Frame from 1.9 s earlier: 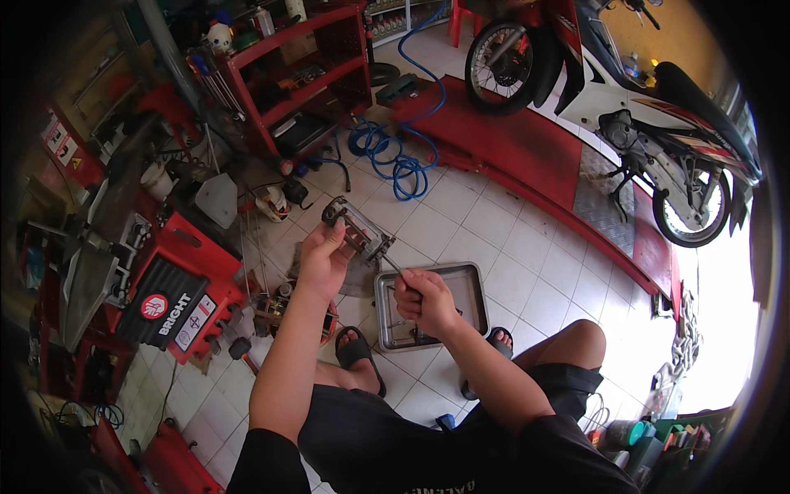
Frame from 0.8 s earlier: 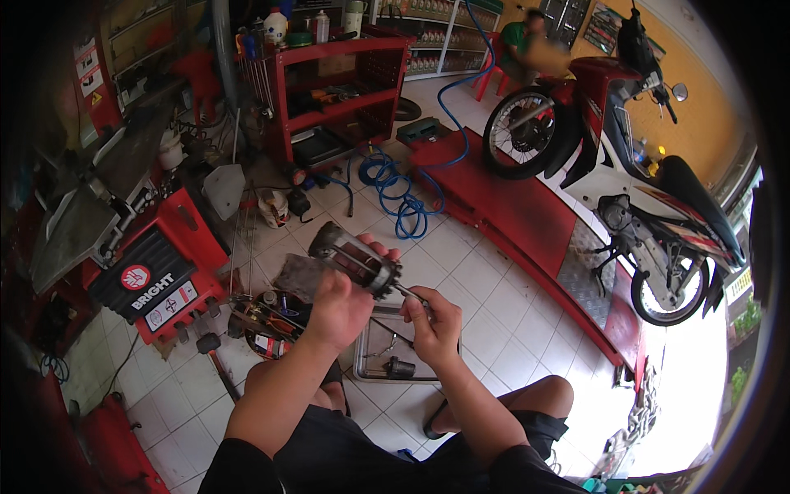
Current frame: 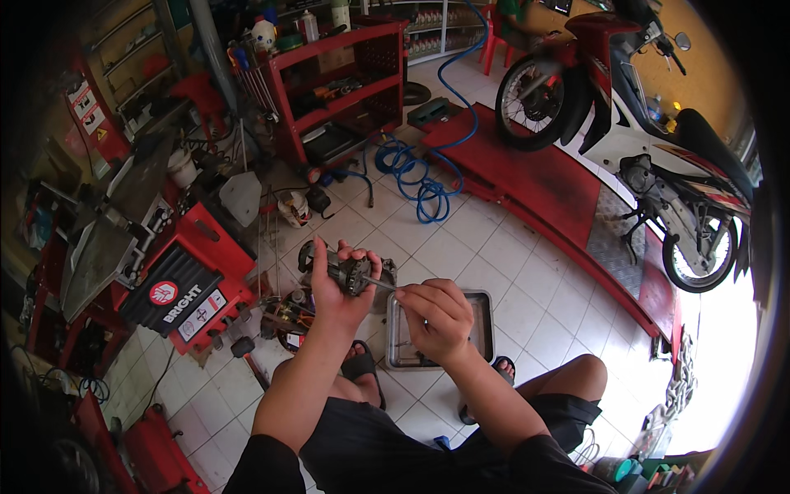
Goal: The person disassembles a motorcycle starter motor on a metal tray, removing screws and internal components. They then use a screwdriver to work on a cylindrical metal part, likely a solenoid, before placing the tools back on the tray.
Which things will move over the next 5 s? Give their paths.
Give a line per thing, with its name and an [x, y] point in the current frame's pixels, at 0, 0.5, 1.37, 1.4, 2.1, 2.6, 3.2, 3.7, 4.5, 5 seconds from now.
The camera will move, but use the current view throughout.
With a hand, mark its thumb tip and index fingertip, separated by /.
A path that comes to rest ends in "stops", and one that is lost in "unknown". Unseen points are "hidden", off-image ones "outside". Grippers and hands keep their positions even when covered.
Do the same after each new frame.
metal cage puller with threaded bolt: [346, 270] [349, 272] [375, 267] [376, 268] [418, 269] [422, 269] [428, 284] [428, 290] [409, 273] [406, 265]
left hand: [314, 239]/[339, 245] [322, 240]/[345, 250] [382, 258]/[377, 252] [384, 259]/[379, 252] [428, 291]/[416, 247] [432, 290]/[420, 244] [444, 313]/[435, 256] [446, 321]/[440, 267] [408, 271]/[406, 267] [413, 270]/[401, 255]
right hand: [409, 300]/[405, 294] [421, 291]/[429, 285] [417, 304]/[425, 300] [419, 304]/[427, 301] [451, 317]/[451, 312] [454, 315]/[453, 305] [453, 318]/[449, 309] [458, 322]/[459, 308] [452, 298]/[457, 295] [448, 300]/[443, 307]

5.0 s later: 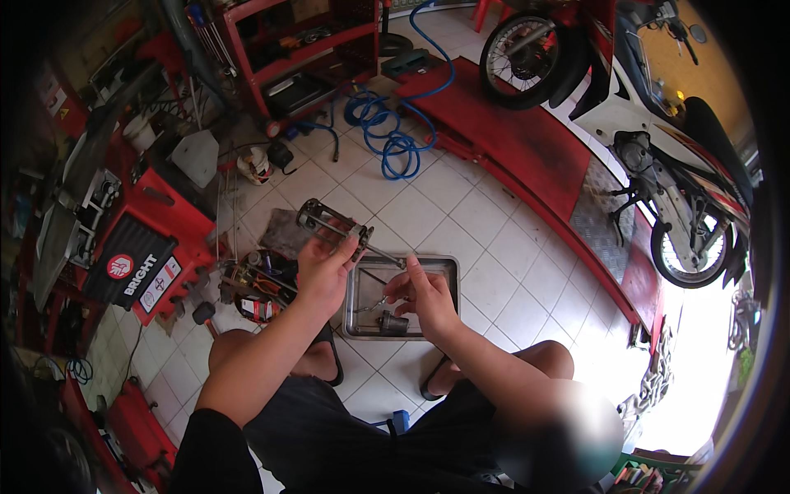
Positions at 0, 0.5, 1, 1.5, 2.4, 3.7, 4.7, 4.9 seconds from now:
metal cage puller with threaded bolt: [347, 232] [346, 231] [345, 235] [345, 238] [355, 236] [376, 266] [373, 272] [365, 272]
left hand: [353, 238]/[343, 220] [353, 242]/[342, 221] [352, 245]/[342, 224] [345, 239]/[342, 228] [360, 252]/[357, 222] [377, 289]/[384, 254] [375, 276]/[376, 260] [373, 271]/[368, 266]
right hand: [395, 275]/[390, 282] [397, 271]/[392, 273] [396, 269]/[393, 278] [393, 274]/[392, 280] [394, 267]/[376, 284] [379, 328]/[369, 311] [380, 318]/[361, 311] [380, 312]/[364, 312]

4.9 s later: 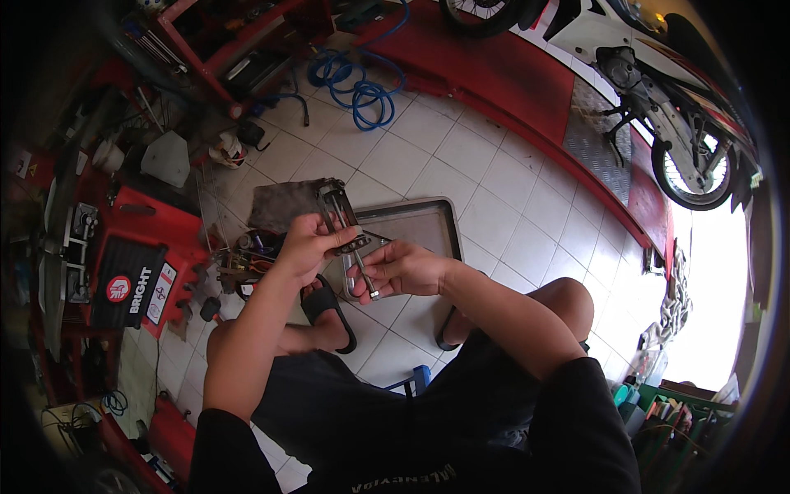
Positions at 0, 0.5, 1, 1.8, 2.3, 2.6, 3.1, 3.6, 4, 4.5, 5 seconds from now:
metal cage puller with threaded bolt: [344, 230] [348, 230] [347, 228] [361, 240] [355, 266] [352, 273] [350, 266] [360, 258] [355, 244] [358, 243] [350, 238]
left hand: [352, 227]/[347, 223] [356, 229]/[356, 226] [339, 214]/[348, 216] [368, 270]/[368, 227] [371, 309]/[364, 250] [377, 312]/[371, 256] [373, 312]/[366, 247] [370, 304]/[367, 248] [364, 270]/[359, 225] [363, 264]/[359, 220] [358, 258]/[354, 215]
right hand: [367, 270]/[352, 273] [361, 269]/[365, 271] [369, 245]/[347, 272] [365, 297]/[363, 277] [381, 293]/[382, 280] [374, 287]/[374, 269] [371, 298]/[373, 273] [377, 311]/[370, 279] [371, 304]/[367, 282] [377, 297]/[373, 284] [371, 293]/[362, 280]

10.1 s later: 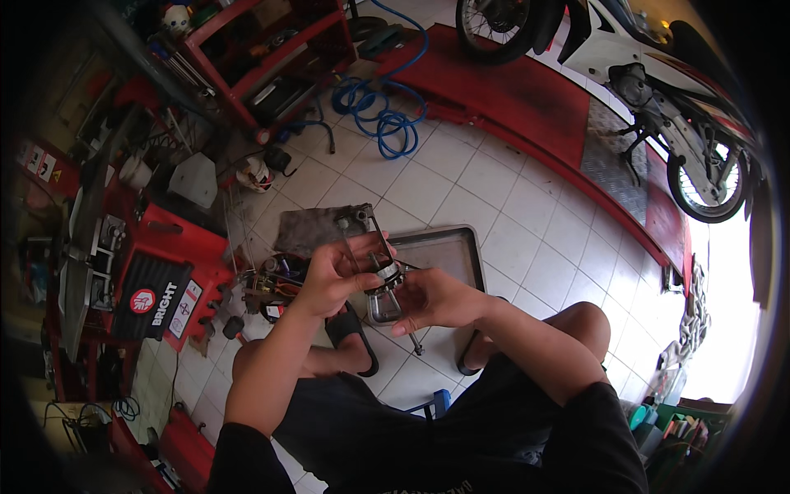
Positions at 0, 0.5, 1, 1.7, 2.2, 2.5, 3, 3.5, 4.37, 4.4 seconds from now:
left hand: [377, 283]/[382, 236] [377, 282]/[382, 235] [378, 283]/[381, 234] [378, 283]/[381, 233] [376, 282]/[378, 227] [376, 282]/[377, 225] [375, 282]/[380, 228] [376, 263]/[383, 240] [390, 303]/[387, 247] [390, 305]/[388, 246]
right hand: [394, 326]/[385, 303] [399, 331]/[389, 305] [399, 333]/[390, 295] [402, 330]/[387, 304] [397, 333]/[392, 293] [394, 335]/[389, 293] [397, 338]/[377, 301] [390, 329]/[372, 312] [396, 316]/[404, 303] [395, 315]/[405, 304]

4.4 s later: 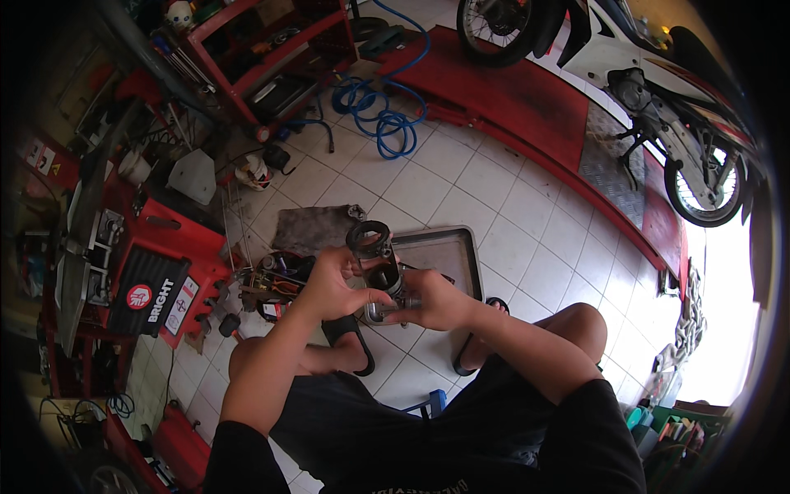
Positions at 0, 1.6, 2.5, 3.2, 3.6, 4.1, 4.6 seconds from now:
metal cage puller with threaded bolt: [381, 268] [361, 266] [368, 257] [361, 255] [355, 250] [372, 250] [382, 241]
left hand: [389, 302]/[387, 244] [353, 277]/[349, 218] [360, 273]/[356, 207] [347, 269]/[342, 214] [341, 270]/[345, 219] [366, 263]/[369, 218] [389, 266]/[385, 217]
right hand: [393, 313]/[403, 302] [383, 315]/[393, 295] [388, 327]/[390, 312] [381, 328]/[384, 308] [380, 324]/[386, 311] [395, 321]/[407, 302] [406, 314]/[411, 296]

